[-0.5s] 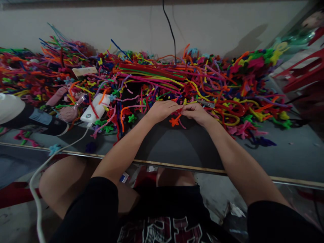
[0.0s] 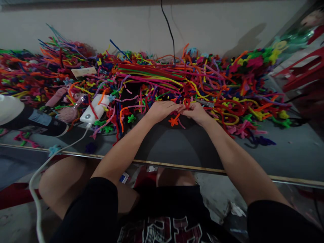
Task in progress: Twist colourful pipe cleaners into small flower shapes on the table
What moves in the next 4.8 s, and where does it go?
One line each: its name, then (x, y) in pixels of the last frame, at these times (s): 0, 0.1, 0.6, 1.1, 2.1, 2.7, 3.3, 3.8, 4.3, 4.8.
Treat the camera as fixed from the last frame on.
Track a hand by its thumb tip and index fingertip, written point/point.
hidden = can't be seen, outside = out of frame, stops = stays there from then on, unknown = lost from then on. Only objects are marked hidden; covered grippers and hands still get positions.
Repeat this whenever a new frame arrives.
red pipe cleaner: (184, 105) (184, 105) (180, 107) stops
left hand: (174, 109)/(180, 106) (175, 109)/(180, 106) (173, 106)/(178, 102) (173, 107)/(179, 105) (172, 106)/(180, 104) (174, 108)/(179, 105) (175, 110)/(180, 108) (176, 112)/(174, 112) (176, 109)/(175, 112) (175, 108)/(180, 107)

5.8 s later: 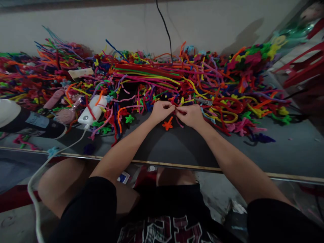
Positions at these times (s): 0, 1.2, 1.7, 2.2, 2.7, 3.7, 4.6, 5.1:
left hand: (174, 106)/(173, 112) (177, 107)/(178, 106) (177, 106)/(175, 108) (175, 106)/(170, 108) (174, 104)/(171, 107) (173, 102)/(172, 107) (177, 110)/(178, 112) (178, 108)/(180, 104)
right hand: (175, 111)/(176, 116) (176, 107)/(176, 112) (174, 109)/(177, 114) (175, 109)/(177, 115) (175, 110)/(175, 115) (183, 101)/(181, 97) (180, 102)/(177, 101) (179, 106)/(175, 104)

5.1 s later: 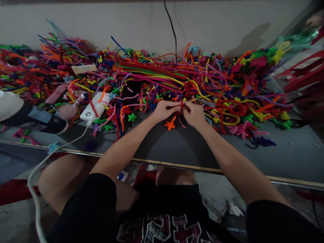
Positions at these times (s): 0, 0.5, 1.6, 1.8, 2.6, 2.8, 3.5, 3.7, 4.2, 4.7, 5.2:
left hand: (181, 108)/(183, 105) (178, 106)/(181, 102) (177, 106)/(182, 102) (174, 104)/(181, 100) (175, 106)/(182, 106) (175, 107)/(182, 107) (175, 108)/(179, 110) (175, 107)/(177, 109) (176, 108)/(174, 111) (178, 102)/(172, 109) (178, 106)/(178, 102)
right hand: (182, 106)/(178, 104) (181, 108)/(180, 112) (183, 105)/(183, 112) (180, 106)/(184, 114) (180, 109)/(184, 114) (180, 109)/(185, 115) (177, 113)/(179, 115) (177, 111)/(180, 116) (179, 110)/(177, 111) (179, 109)/(177, 108) (182, 106)/(180, 108)

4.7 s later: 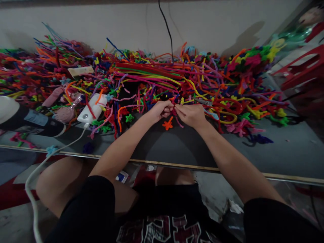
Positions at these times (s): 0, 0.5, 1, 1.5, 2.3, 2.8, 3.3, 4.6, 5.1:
left hand: (175, 102)/(169, 109) (175, 106)/(175, 102) (175, 106)/(175, 105) (173, 106)/(173, 106) (175, 106)/(176, 107) (174, 105)/(174, 109) (174, 106)/(173, 109) (175, 104)/(173, 107) (174, 105)/(175, 105)

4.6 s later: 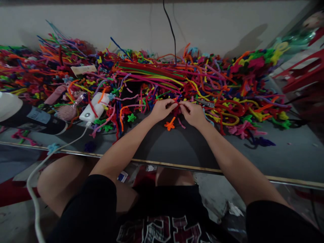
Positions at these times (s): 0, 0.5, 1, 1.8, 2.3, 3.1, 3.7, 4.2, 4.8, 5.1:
left hand: (177, 105)/(176, 107) (177, 105)/(177, 106) (175, 102)/(173, 105) (178, 110)/(179, 110) (179, 112)/(181, 108) (175, 106)/(182, 104) (177, 106)/(182, 103) (175, 104)/(181, 100) (174, 107)/(179, 107) (173, 109)/(175, 110)
right hand: (181, 107)/(177, 103) (179, 107)/(177, 105) (182, 105)/(179, 101) (183, 102)/(183, 102) (182, 109)/(177, 110) (179, 108)/(178, 112) (181, 106)/(182, 113) (179, 108)/(179, 112) (177, 111)/(180, 115) (176, 111)/(177, 115)

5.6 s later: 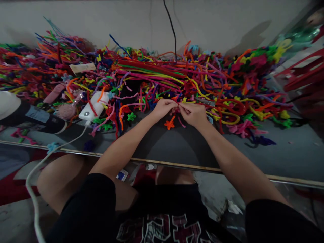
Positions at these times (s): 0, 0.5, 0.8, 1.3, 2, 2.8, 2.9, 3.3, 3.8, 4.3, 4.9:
left hand: (177, 103)/(177, 110) (176, 102)/(177, 107) (174, 106)/(176, 103) (178, 106)/(176, 105) (176, 105)/(175, 108) (178, 106)/(181, 103) (177, 107)/(181, 103) (176, 104)/(178, 103) (176, 103)/(176, 103) (177, 103)/(176, 104) (180, 114)/(181, 111)
right hand: (180, 108)/(176, 105) (181, 106)/(178, 104) (181, 107)/(178, 105) (179, 107)/(177, 107) (179, 108)/(177, 107) (180, 106)/(178, 106) (179, 106)/(177, 105) (179, 106)/(177, 104) (182, 106)/(178, 102) (188, 99)/(187, 93) (181, 103)/(180, 104)

